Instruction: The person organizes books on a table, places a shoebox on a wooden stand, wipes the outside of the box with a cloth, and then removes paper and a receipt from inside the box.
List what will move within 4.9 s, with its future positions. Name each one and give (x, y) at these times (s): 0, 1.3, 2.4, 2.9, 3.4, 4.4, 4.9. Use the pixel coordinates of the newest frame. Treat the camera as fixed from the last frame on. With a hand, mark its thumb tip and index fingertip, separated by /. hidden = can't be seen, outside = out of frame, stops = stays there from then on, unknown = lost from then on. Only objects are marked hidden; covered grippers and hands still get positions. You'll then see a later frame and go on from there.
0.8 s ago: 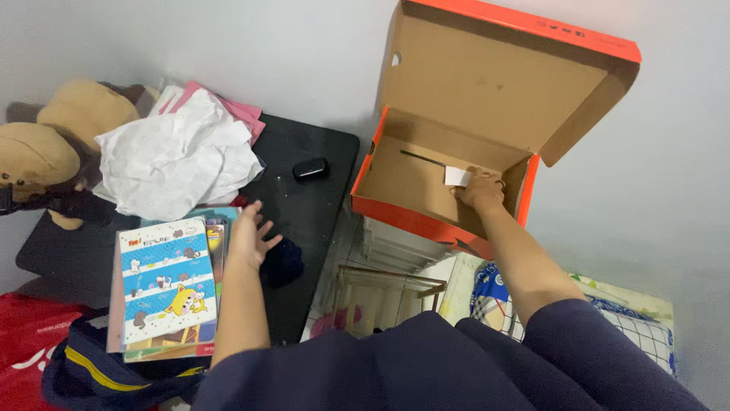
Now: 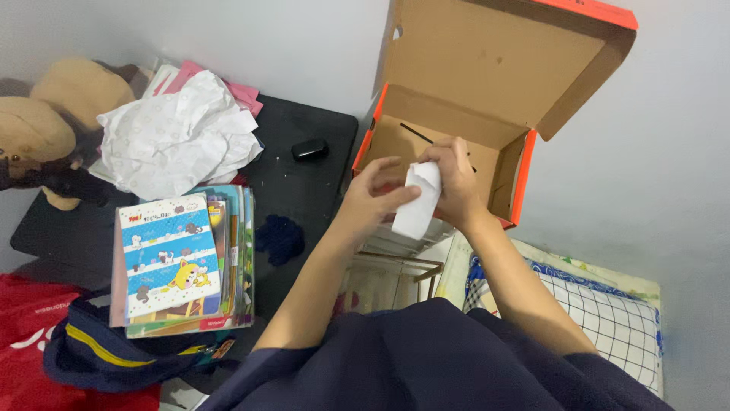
white paper receipt: (417, 201) (267, 181) (255, 172) (207, 245) (81, 206) (66, 255) (66, 255)
thin black stick: (424, 138) (434, 153) (406, 158) (297, 202) (287, 182) (295, 195) (295, 195)
left hand: (407, 188)/(399, 160) (262, 241)/(207, 177) (249, 221)/(189, 172) (184, 255)/(166, 233) (99, 247)/(73, 214) (166, 280)/(126, 292) (159, 284)/(129, 276)
right hand: (414, 175)/(428, 156) (425, 143)/(430, 130) (409, 155)/(404, 144) (311, 221)/(305, 212) (285, 217)/(286, 197) (201, 276)/(210, 275) (200, 293)/(199, 277)

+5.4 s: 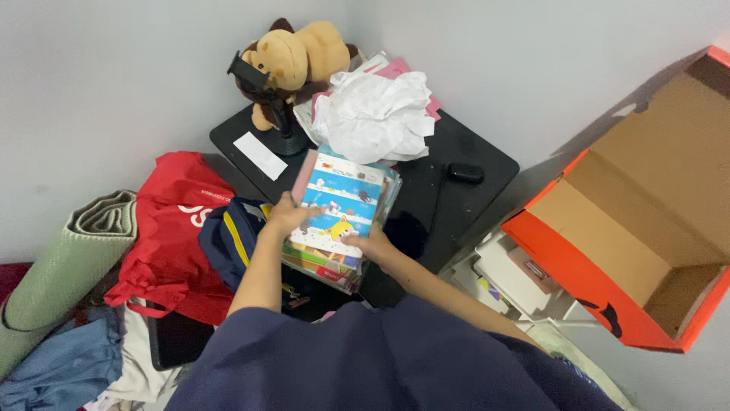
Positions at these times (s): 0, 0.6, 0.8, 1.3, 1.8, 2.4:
stack of notebooks with blue cartoon cover: (338, 207) (334, 208) (332, 211) (342, 217) (427, 214) outside
left hand: (322, 215)/(292, 197) (317, 213)/(303, 208) (316, 214)/(304, 214) (322, 216)/(318, 215) (389, 218)/(390, 202) (642, 233)/(643, 220)
right hand: (344, 240)/(352, 220) (348, 229)/(371, 207) (350, 224)/(353, 218) (354, 228)/(353, 227) (437, 229)/(446, 205) outside

